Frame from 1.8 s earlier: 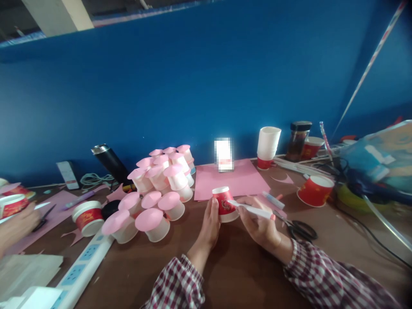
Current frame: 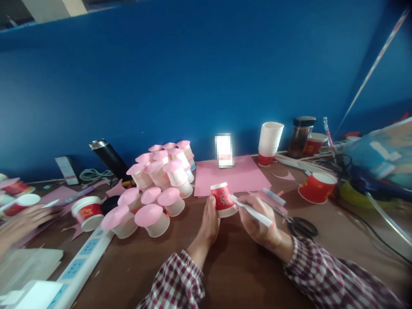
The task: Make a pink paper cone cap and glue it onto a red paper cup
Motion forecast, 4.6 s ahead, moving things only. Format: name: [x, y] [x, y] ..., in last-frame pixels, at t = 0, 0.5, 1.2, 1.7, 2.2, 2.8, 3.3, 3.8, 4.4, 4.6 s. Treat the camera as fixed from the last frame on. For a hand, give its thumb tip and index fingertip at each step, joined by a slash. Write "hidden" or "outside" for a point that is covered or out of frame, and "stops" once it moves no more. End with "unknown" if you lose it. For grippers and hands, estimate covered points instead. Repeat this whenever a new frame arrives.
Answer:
white marker pen: [254, 213] [250, 210] [250, 211] [250, 211] [251, 210] [255, 205] stops

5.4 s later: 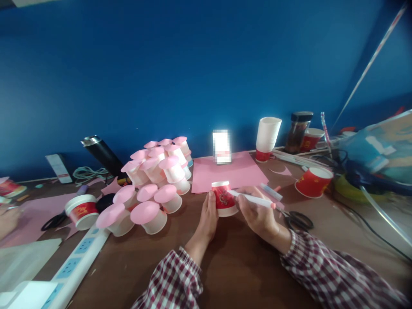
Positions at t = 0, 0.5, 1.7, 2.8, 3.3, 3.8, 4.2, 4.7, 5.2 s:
white marker pen: [254, 199] [254, 201] [255, 207] [251, 205] [251, 209] [251, 208] [250, 206] [253, 201] [252, 201]
left hand: [216, 193]/[220, 189] [218, 194]/[217, 190] [207, 189]/[220, 189] [209, 191]/[221, 190] [212, 191]/[221, 193] [210, 191]/[220, 190] [212, 193]/[219, 190] [215, 191]/[224, 190] [219, 192]/[226, 191]
right hand: [240, 195]/[238, 194] [241, 196]/[238, 196] [241, 200]/[238, 197] [240, 199]/[235, 196] [238, 203]/[234, 202] [238, 203]/[234, 200] [240, 200]/[235, 198] [241, 197]/[237, 194] unknown

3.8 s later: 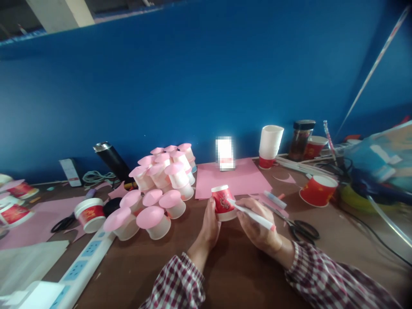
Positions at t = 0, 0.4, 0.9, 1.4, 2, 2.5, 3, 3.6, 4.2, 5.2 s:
white marker pen: [254, 215] [253, 213] [256, 208] [255, 208] [255, 208] [253, 208] [256, 206] [257, 207] [259, 206] [255, 206]
left hand: [213, 197]/[223, 197] [216, 200]/[223, 196] [219, 197]/[228, 196] [222, 198]/[229, 198] [223, 199]/[229, 197] [223, 199]/[229, 197] [223, 198]/[229, 196] [224, 199]/[229, 196] [221, 197]/[228, 196] [218, 197]/[227, 197]

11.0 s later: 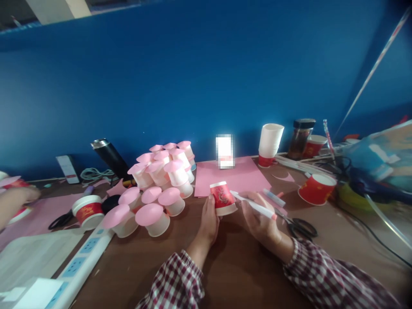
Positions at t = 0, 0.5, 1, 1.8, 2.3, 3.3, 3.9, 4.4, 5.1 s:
red paper cup: [223, 198] [223, 198] [218, 196] [219, 197] [224, 200] [226, 201] [227, 202] [229, 203] [232, 199]
white marker pen: [256, 206] [255, 206] [246, 199] [241, 202] [246, 201] [248, 208] [247, 209] [246, 209] [252, 204]
left hand: [213, 194]/[223, 195] [213, 194]/[224, 192] [207, 195]/[215, 190] unknown
right hand: [247, 200]/[242, 199] [246, 200]/[239, 197] [237, 201]/[236, 191] [232, 207]/[230, 195] [238, 205]/[236, 192] [241, 208]/[236, 199] [241, 209]/[236, 199] [240, 208]/[236, 203] [245, 202]/[240, 194]

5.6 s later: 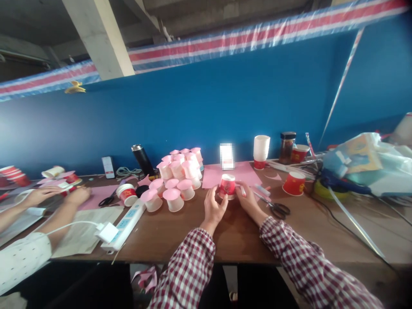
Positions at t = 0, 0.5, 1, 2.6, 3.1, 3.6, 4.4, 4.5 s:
red paper cup: [227, 186] [222, 186] [214, 185] [221, 181] [221, 180] [222, 184] stops
left hand: [226, 195]/[220, 185] [224, 192]/[220, 186] [204, 189]/[214, 189] [214, 185]/[218, 185] [217, 184]/[220, 183] [224, 187]/[221, 183] stops

